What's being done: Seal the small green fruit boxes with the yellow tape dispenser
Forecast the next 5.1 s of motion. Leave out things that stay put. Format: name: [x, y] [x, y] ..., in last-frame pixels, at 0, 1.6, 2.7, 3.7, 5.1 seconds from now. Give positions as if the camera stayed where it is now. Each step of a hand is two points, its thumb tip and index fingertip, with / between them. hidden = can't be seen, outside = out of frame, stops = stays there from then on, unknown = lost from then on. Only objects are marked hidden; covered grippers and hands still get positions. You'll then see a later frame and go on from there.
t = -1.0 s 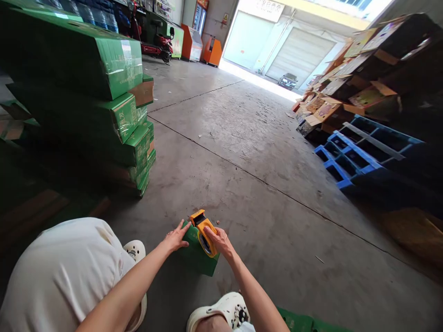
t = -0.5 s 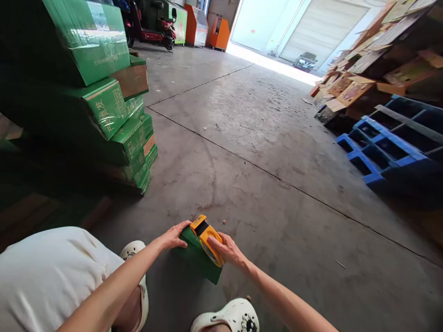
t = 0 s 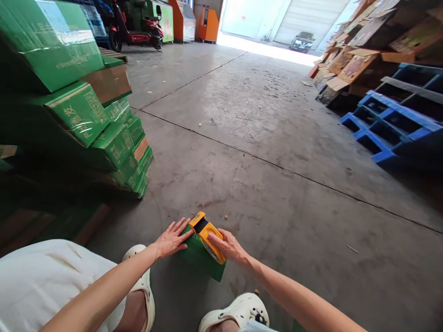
yellow tape dispenser: [208, 237] hidden [197, 242] [203, 248] [227, 266]
left hand: [186, 246]/[194, 230] [177, 229]/[177, 219] [177, 219]/[175, 223] [180, 226]/[181, 232] [182, 229]/[180, 221]

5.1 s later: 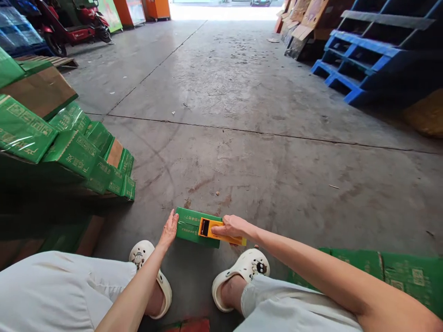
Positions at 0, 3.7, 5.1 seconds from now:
yellow tape dispenser: [219, 231] [240, 210] [224, 239]
small green fruit box: [196, 228] [205, 231] [205, 231]
left hand: [175, 214]/[174, 208] [185, 232]/[175, 228] [206, 225]/[204, 231]
right hand: [211, 230]/[224, 233] [239, 209]/[246, 217] [224, 240]/[231, 247]

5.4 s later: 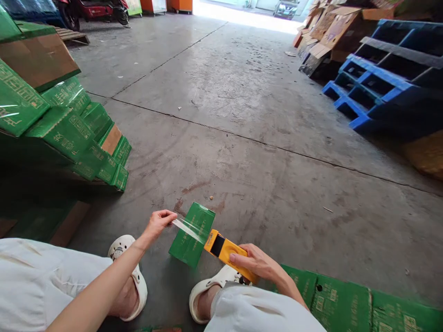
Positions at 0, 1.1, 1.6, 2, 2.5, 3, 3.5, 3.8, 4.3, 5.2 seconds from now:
yellow tape dispenser: [228, 253] [225, 246] [224, 245] [216, 240] [225, 252] [215, 245] [222, 250] [227, 253] [220, 249] [204, 234]
small green fruit box: [192, 235] [192, 235] [193, 232] [187, 226] [187, 227] [183, 226] [181, 225] [181, 224] [179, 225] [174, 220]
left hand: [182, 215]/[179, 218] [180, 221]/[179, 213] [199, 249]/[191, 217] [186, 241]/[181, 210] [183, 239]/[179, 209] [176, 233]/[174, 205] [174, 231]/[172, 205] [173, 230]/[171, 205] [171, 229]/[166, 207] [174, 221]/[161, 202]
right hand: [226, 255]/[236, 262] [224, 248]/[235, 254] [221, 247]/[232, 253] [215, 245]/[225, 249] [226, 261]/[230, 262] [216, 254]/[221, 254] [223, 261]/[233, 263] [226, 252]/[239, 264] [221, 252]/[228, 257] [201, 231]/[211, 236]

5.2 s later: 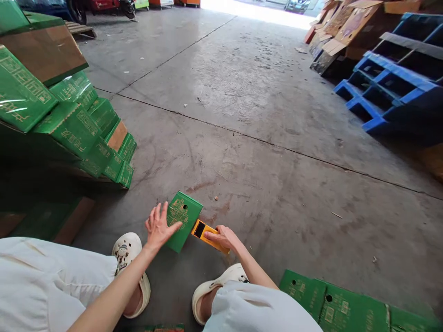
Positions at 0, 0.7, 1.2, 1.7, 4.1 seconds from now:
yellow tape dispenser: [209, 236] [209, 237] [196, 230] hidden [232, 265]
small green fruit box: [179, 221] [179, 218] [171, 215] [169, 214] [183, 220]
left hand: [178, 221]/[166, 202] [185, 237]/[180, 206] [167, 224]/[169, 196] [161, 219]/[165, 196] [180, 233]/[176, 203]
right hand: [205, 233]/[215, 238] [204, 234]/[215, 240] [194, 230]/[201, 235] unknown

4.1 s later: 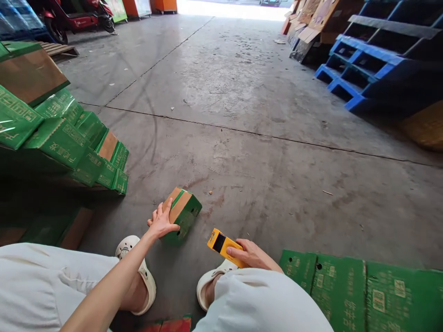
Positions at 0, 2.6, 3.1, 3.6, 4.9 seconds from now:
yellow tape dispenser: [226, 248] [210, 217] [204, 216] hidden [203, 214]
left hand: [177, 227]/[171, 200] [173, 219]/[163, 197] [182, 226]/[173, 201] [184, 227]/[176, 201] [172, 218]/[160, 199]
right hand: [226, 249]/[233, 254] [205, 213]/[215, 220] [199, 214]/[205, 215] unknown

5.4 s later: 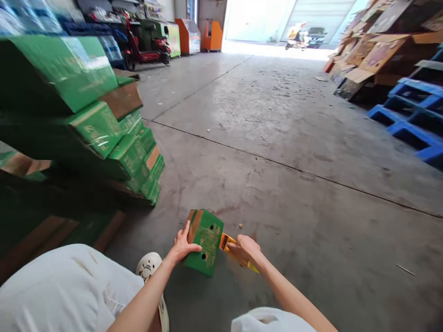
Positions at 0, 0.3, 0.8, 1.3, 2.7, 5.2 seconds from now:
yellow tape dispenser: [237, 251] [238, 250] [240, 248] [234, 248] [236, 251] [208, 202]
small green fruit box: [201, 241] [201, 241] [182, 209] [176, 181] [167, 170] [142, 184]
left hand: [197, 248]/[186, 222] [198, 247]/[187, 221] [186, 213]/[175, 192] [178, 180]/[165, 168] [170, 182]/[160, 174] [223, 209]/[220, 207]

